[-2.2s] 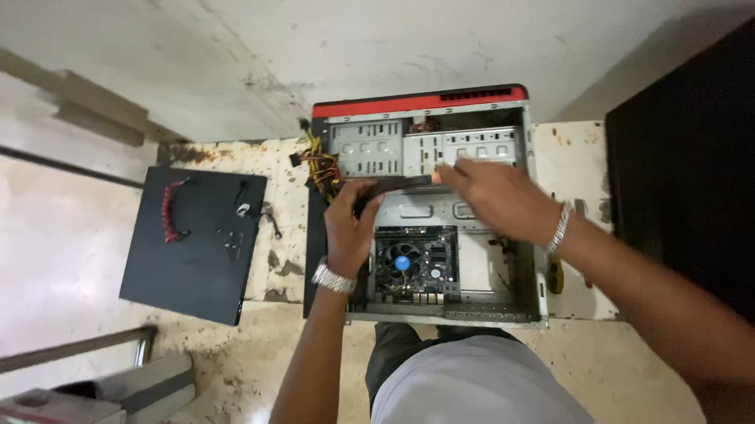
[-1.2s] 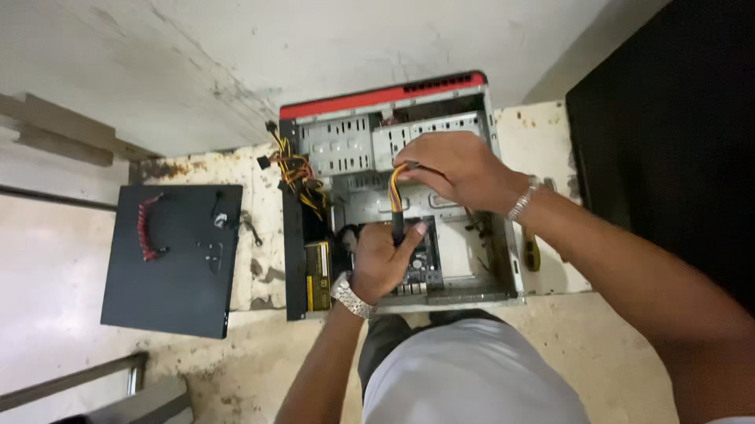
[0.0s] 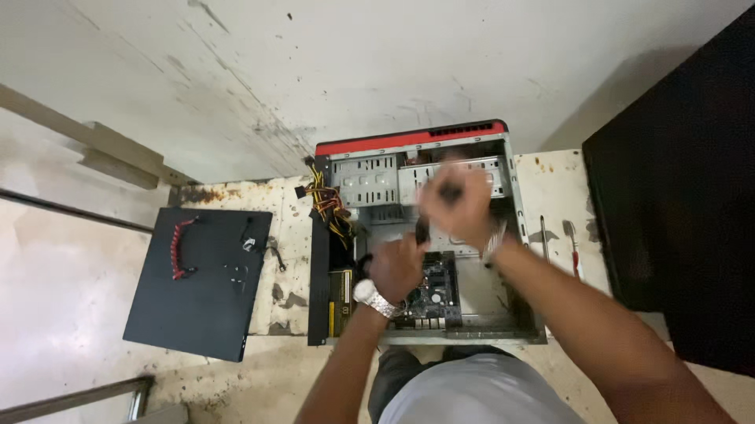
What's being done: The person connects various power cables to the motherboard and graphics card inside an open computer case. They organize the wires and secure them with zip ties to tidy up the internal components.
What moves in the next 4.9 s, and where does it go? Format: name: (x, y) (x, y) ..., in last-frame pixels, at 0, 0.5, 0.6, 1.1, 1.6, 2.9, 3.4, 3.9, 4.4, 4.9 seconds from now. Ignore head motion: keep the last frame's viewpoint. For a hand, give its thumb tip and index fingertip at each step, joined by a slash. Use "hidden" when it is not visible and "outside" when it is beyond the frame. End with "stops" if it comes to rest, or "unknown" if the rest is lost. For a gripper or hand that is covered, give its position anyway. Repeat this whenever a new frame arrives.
black sleeved motherboard power cable: (422, 230) (409, 213) (410, 213) (414, 242) (393, 238) (296, 266) (300, 258) (331, 241) (344, 238) (325, 234)
red and white toothbrush: (573, 250) (573, 250) (573, 250) (573, 250) (573, 247) (373, 253) (372, 275) (390, 295) (410, 284) (380, 303)
left hand: (423, 242)/(411, 239) (414, 244)/(400, 251) (412, 242)/(397, 248) (427, 233)/(428, 215) (372, 242)/(359, 216) (290, 276)/(290, 295) (296, 278)/(296, 295) (328, 284)/(327, 266) (320, 318)/(338, 254) (317, 309)/(313, 265)
right hand: (418, 181)/(420, 184) (412, 153)/(419, 158) (425, 146)/(430, 135) (468, 184)/(452, 136) (578, 260)/(583, 261) (379, 279)/(359, 262) (377, 306)/(365, 290) (344, 307)/(356, 309) (367, 304)/(373, 317) (381, 328)/(372, 298)

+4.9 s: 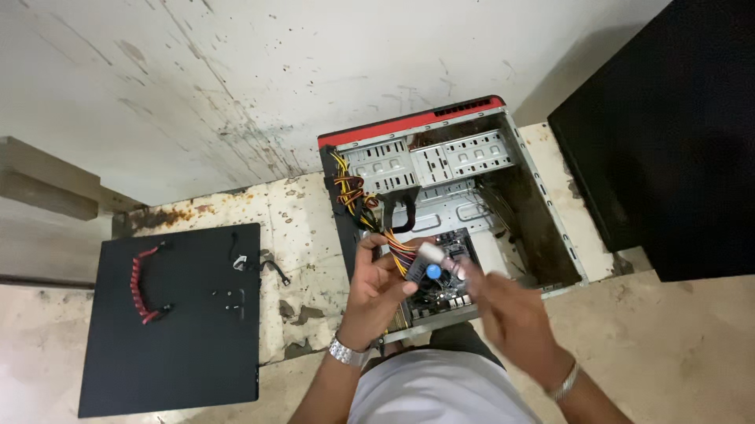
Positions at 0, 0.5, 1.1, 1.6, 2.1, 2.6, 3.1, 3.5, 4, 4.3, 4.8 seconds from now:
black sleeved motherboard power cable: (402, 203) (397, 208) (380, 214) (413, 217) (406, 238) (402, 237) (390, 222) (407, 226) (386, 214) (393, 220) (398, 218)
red and white toothbrush: (457, 270) (435, 302) (421, 307) (448, 258) (410, 314) (398, 303) (410, 282) (411, 272) (431, 267) (398, 290) (395, 295)
left hand: (414, 283)/(388, 242) (414, 300)/(388, 260) (401, 301)/(376, 270) (421, 304)/(415, 268) (363, 309)/(358, 264) (366, 315)/(355, 270) (387, 290)/(362, 248) (388, 281)/(363, 236) (365, 282)/(342, 240) (361, 304)/(335, 262) (362, 313)/(334, 271)
right hand: (474, 291)/(463, 261) (465, 323)/(442, 301) (445, 328)/(433, 306) (429, 286)/(434, 286) (424, 324)/(412, 305) (412, 316)/(403, 311) (422, 301)/(425, 316) (423, 298)/(427, 309) (440, 289)/(436, 286) (414, 305)/(404, 298) (413, 310)/(408, 312)

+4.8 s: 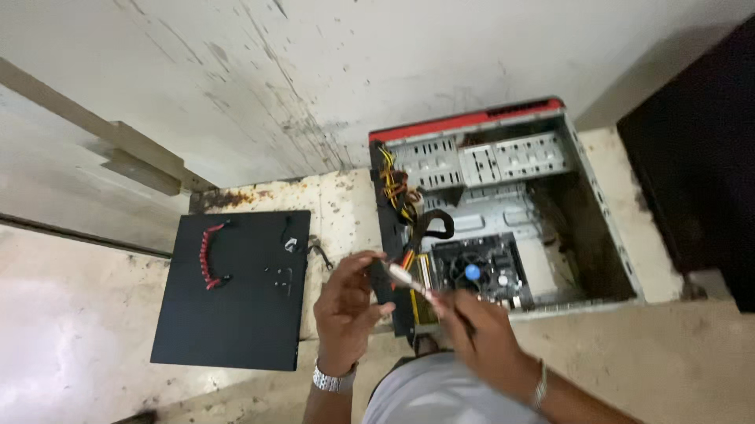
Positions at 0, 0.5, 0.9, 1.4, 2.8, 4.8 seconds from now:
black sleeved motherboard power cable: (432, 217) (423, 228) (418, 215) (421, 218) (421, 247) (423, 281)
red and white toothbrush: (425, 293) (449, 235) (394, 292) (416, 275) (441, 234) (479, 262)
left hand: (390, 302)/(368, 261) (443, 312)/(421, 295) (348, 281)/(368, 283) (362, 282)/(369, 295) (411, 315)/(418, 301) (413, 303)/(424, 275)
right hand: (442, 309)/(437, 311) (421, 268)/(426, 261) (416, 329)/(403, 294) (439, 301)/(428, 276) (420, 255)/(421, 243) (479, 268)/(476, 265)

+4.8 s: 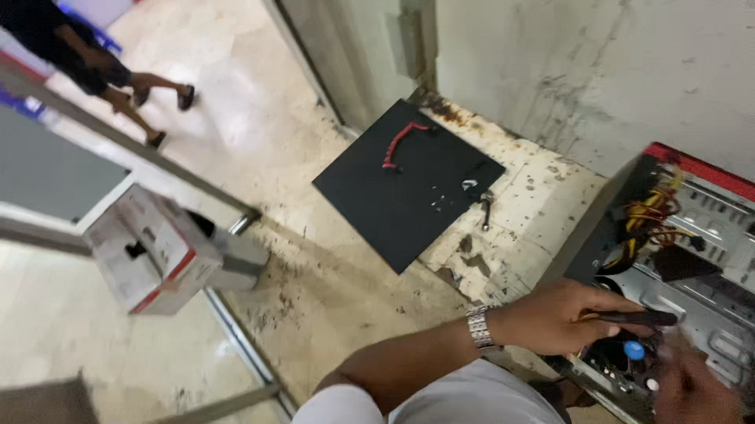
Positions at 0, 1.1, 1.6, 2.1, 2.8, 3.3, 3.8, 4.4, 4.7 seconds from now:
black sleeved motherboard power cable: (643, 318) (655, 260) (605, 240) (588, 247) (684, 268) (745, 272) outside outside (680, 304)
red and white toothbrush: (675, 351) (638, 309) (615, 287) (624, 298) outside outside outside stops
left hand: (615, 325)/(644, 314) (610, 269)/(634, 254) (561, 249)/(564, 270) (514, 252)/(533, 266) (606, 289)/(625, 266) (705, 343)/(674, 263) outside/(738, 291) outside/(722, 358) (646, 357)/(641, 331)
right hand: (672, 356)/(667, 351) (638, 340)/(652, 313) (609, 332)/(641, 296) (618, 338)/(631, 298) outside outside outside outside outside/(737, 313)

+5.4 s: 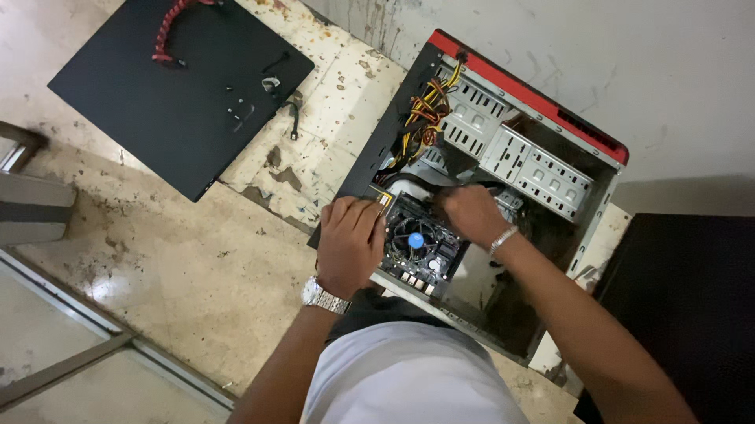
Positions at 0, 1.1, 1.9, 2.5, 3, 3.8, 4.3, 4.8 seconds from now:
black sleeved motherboard power cable: (425, 185) (411, 180) (408, 180) (409, 179) (411, 178) (408, 179) (412, 180) (403, 179)
right hand: (446, 209)/(452, 215) (428, 198)/(444, 206) (423, 198)/(426, 194) (428, 203)/(433, 206) (428, 205)/(441, 211) (423, 182)/(431, 196) (433, 202)/(446, 208) (414, 184)/(422, 193)

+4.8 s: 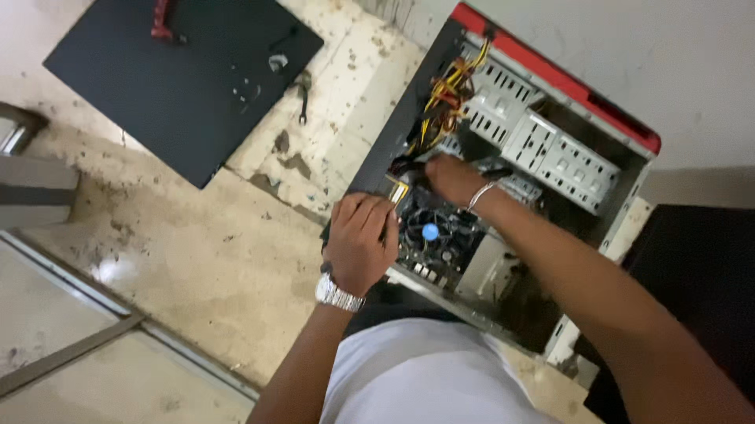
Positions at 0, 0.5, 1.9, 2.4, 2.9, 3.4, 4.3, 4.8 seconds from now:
black sleeved motherboard power cable: (415, 167) (413, 164) (474, 182) stops
black SATA cable with white label: (278, 62) (278, 62) (278, 62) (278, 62) (278, 62) (291, 61) (495, 303) (612, 384)
left hand: (395, 207)/(395, 204) (399, 207)/(397, 204) (429, 219)/(439, 205) (276, 163)/(276, 168) (236, 157)/(239, 149) (298, 84)/(306, 76) (452, 257)/(466, 262) (554, 345)/(523, 353)
right hand: (427, 173)/(435, 183) (428, 181)/(435, 188) (475, 243)/(475, 220) (467, 267)/(469, 245) (442, 255)/(448, 236) (466, 325)/(473, 312) (534, 315)/(537, 284) (618, 399)/(638, 377)

